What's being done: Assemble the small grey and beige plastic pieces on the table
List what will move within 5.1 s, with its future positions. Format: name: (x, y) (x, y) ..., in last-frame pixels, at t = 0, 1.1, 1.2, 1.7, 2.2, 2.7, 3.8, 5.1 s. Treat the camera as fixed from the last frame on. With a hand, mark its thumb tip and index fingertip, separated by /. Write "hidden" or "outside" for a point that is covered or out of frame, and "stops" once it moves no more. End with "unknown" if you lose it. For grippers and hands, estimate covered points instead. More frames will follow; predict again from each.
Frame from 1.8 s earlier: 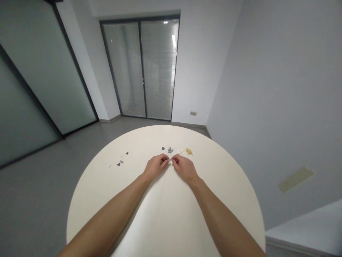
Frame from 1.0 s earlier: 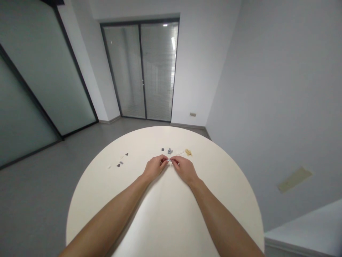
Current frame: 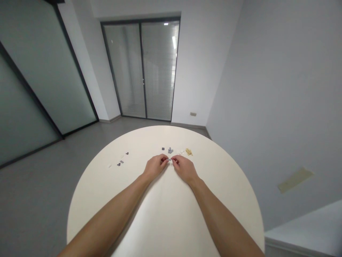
small grey plastic piece: (170, 159) (169, 162) (169, 162) (172, 159) (172, 149) hidden hidden hidden
left hand: (167, 161)/(169, 161) (167, 163)/(168, 162) (167, 163)/(168, 163) (167, 163)/(169, 163) (167, 163)/(169, 163) (167, 163)/(169, 163) (158, 158)/(159, 156) (145, 154)/(139, 148)
right hand: (174, 161)/(171, 160) (173, 164)/(171, 164) (173, 163)/(171, 164) (174, 160)/(173, 161) (174, 149)/(173, 149) (172, 151)/(171, 150) (174, 163)/(171, 163) (174, 164)/(171, 163)

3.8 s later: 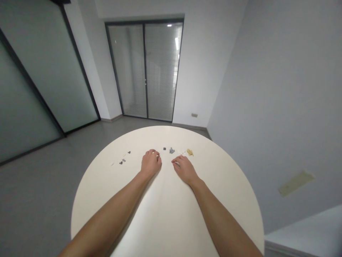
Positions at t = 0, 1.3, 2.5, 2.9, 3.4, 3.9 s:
small white plastic piece: (113, 164) hidden (165, 160) (170, 164) (170, 163) (170, 161)
left hand: (159, 157)/(160, 155) (146, 153)/(141, 148) (161, 163)/(166, 159) (168, 164)/(170, 165) (170, 164)/(171, 165) (169, 163)/(170, 162)

